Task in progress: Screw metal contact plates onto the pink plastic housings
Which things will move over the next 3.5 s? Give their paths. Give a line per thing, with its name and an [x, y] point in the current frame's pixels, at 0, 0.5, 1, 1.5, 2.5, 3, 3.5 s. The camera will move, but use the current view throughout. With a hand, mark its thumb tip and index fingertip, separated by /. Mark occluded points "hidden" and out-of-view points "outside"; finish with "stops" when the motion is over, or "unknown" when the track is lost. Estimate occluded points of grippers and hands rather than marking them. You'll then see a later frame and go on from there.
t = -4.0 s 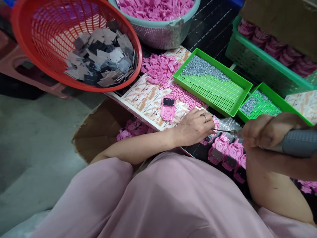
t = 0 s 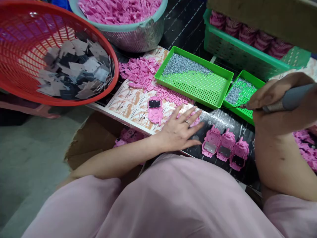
grey electric screwdriver: [290, 100] [284, 60] [268, 56] [268, 98] [272, 63] [256, 53] [270, 104]
pink housing with dark plate: [192, 121] [172, 123] stops
pink housing with silver plate: [211, 142] [210, 132] stops
left hand: [201, 143]/[205, 124] [211, 142]/[214, 122] [211, 140]/[214, 121] stops
right hand: outside/[284, 100] [279, 42]/[280, 40] [251, 48]/[251, 48] [284, 77]/[277, 59] [281, 43]/[263, 54] [241, 39]/[239, 40] [274, 100]/[278, 75]

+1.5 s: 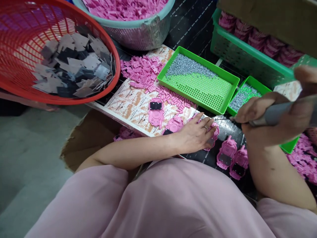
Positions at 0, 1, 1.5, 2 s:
grey electric screwdriver: [280, 114] [287, 77] [268, 63] [283, 122]
right hand: [302, 96]/[294, 73] [303, 58]/[278, 66] [254, 48]/[250, 47] [288, 119]/[295, 92]

